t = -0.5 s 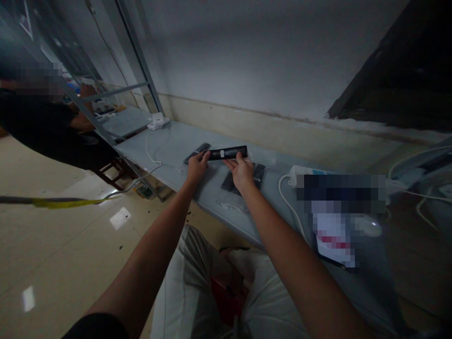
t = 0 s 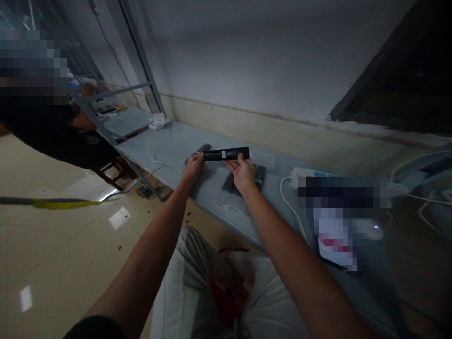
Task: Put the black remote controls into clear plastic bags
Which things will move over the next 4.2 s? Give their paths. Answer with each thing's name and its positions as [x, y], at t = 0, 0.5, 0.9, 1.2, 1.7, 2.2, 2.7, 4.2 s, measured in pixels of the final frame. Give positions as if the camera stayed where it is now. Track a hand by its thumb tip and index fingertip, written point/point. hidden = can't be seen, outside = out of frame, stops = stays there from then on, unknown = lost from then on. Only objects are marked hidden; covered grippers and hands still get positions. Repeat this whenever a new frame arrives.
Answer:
black remote control: [226, 154] [224, 154] [209, 154] [201, 153] [199, 153] [203, 156] [206, 154] [220, 154]
clear plastic bag: [252, 158] [250, 158] [241, 154] [239, 155] [239, 155] [236, 157] stops
left hand: [203, 152]/[203, 165] [203, 151]/[204, 162] [190, 148]/[193, 154] [181, 150]/[185, 155] [178, 150]/[183, 155] [183, 148]/[188, 156] [186, 148]/[186, 151] [200, 149]/[197, 155]
right hand: [239, 153]/[239, 154] [237, 152]/[236, 156] [249, 153]/[241, 151] [253, 154]/[245, 150] [252, 154]/[246, 150] [246, 156]/[242, 154] [246, 153]/[242, 152] [230, 156]/[238, 149]

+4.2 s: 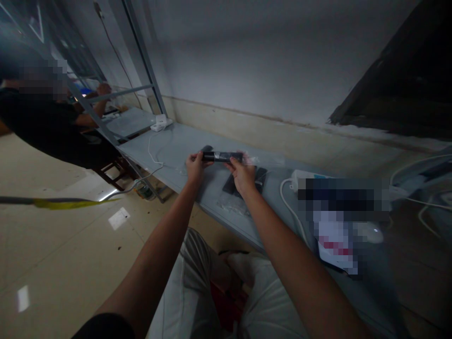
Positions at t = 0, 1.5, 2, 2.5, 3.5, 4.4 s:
black remote control: [222, 156] [244, 158] [234, 158] [230, 160] [211, 154] [211, 156]
clear plastic bag: [237, 158] [239, 159] [227, 159] [229, 160] [211, 155] [211, 158]
black remote control: [230, 184] [230, 184] [230, 184] [230, 184] [230, 184] [239, 175]
clear plastic bag: [228, 188] [228, 188] [228, 188] [228, 188] [228, 188] [236, 181]
left hand: [201, 150]/[199, 156] [214, 157]/[215, 160] [190, 150]/[192, 159] [227, 172]/[224, 161] [213, 158]/[212, 150] [239, 180]/[238, 168]
right hand: [232, 158]/[239, 151] [220, 160]/[223, 159] [244, 154]/[244, 156] [233, 155]/[232, 160] [241, 161]/[241, 156] [246, 163]/[244, 159]

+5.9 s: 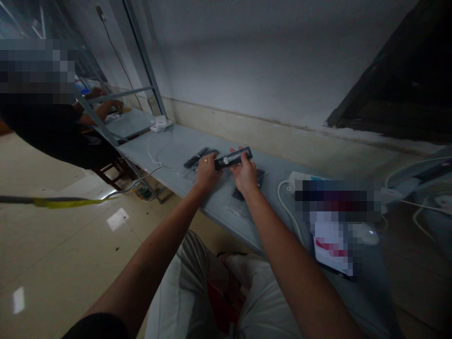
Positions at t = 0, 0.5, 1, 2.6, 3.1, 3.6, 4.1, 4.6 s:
black remote control: [232, 158] [228, 158] [226, 157] [216, 157] [209, 151] [223, 159] [225, 164] [226, 163]
clear plastic bag: [231, 159] [230, 156] [233, 151] hidden [249, 150] [247, 160] [249, 160] [252, 164]
left hand: [219, 169]/[218, 156] [213, 168]/[211, 164] [215, 170]/[213, 164] [212, 166]/[208, 157] [212, 160]/[205, 154] [223, 169]/[215, 158] [226, 172]/[218, 160] [216, 160]/[210, 159]
right hand: [243, 152]/[240, 148] [253, 144]/[244, 143] [245, 140]/[241, 134] unknown

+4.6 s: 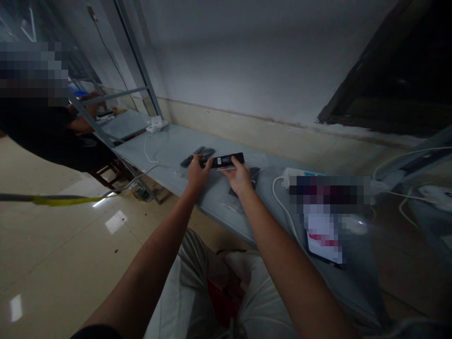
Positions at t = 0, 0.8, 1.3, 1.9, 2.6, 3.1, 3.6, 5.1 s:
black battery cover: [208, 163] [202, 162] [202, 162] [207, 160] [198, 156] [191, 153] [198, 160] [206, 163]
left hand: [212, 158]/[206, 157] [202, 157]/[199, 157] [201, 157]/[200, 157] [215, 163]/[208, 153] unknown

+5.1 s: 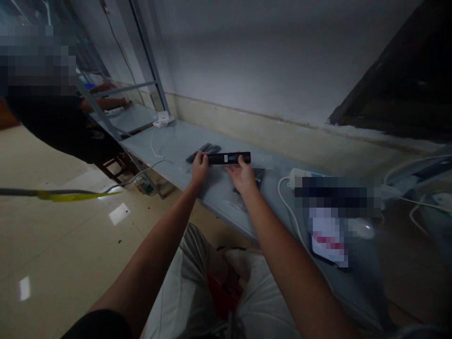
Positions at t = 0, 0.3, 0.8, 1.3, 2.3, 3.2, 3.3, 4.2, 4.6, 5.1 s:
black remote control: [227, 158] [229, 158] [230, 159] [232, 157] hidden [194, 158] [194, 157] [200, 157] [197, 155] [208, 157]
clear plastic bag: [252, 162] [252, 162] [253, 162] [253, 162] [243, 157] [240, 158] stops
black battery cover: [212, 159] [214, 159] [215, 160] [216, 161] hidden [180, 157] [180, 156] [185, 155] [182, 155] [193, 157]
right hand: [239, 156]/[240, 154] [240, 155]/[240, 155] [241, 154]/[240, 154] [242, 153]/[242, 154] [252, 154]/[243, 151] [251, 155]/[246, 151] [251, 154]/[245, 152] [235, 160]/[244, 150] stops

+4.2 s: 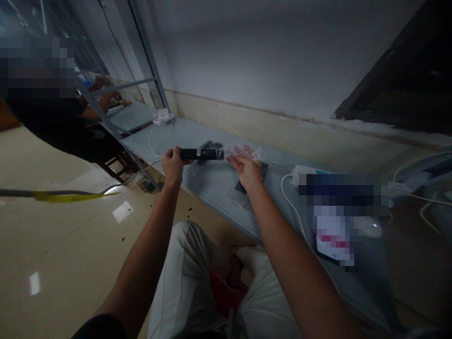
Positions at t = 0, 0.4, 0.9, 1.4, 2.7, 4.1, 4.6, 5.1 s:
black remote control: [201, 154] [198, 152] [209, 155] [223, 156] [226, 156] [237, 157] [229, 158] [219, 154]
clear plastic bag: [241, 153] [240, 153] [239, 154] [240, 152] [226, 156] [232, 159] [228, 160] [218, 156]
black battery cover: [186, 153] [183, 153] [194, 155] [207, 160] hidden hidden hidden hidden
left hand: [178, 146]/[182, 151] [176, 146]/[180, 152] [187, 149]/[191, 154] [200, 154]/[199, 160] [205, 157]/[201, 161] [208, 166]/[213, 161] [224, 169]/[219, 159] [219, 161]/[216, 153]
right hand: [237, 157]/[246, 147] [236, 159]/[245, 148] [236, 156]/[243, 149] [235, 156]/[241, 147] [225, 155]/[227, 155] [235, 154]/[235, 153] [231, 154]/[227, 158] [242, 153]/[239, 154]

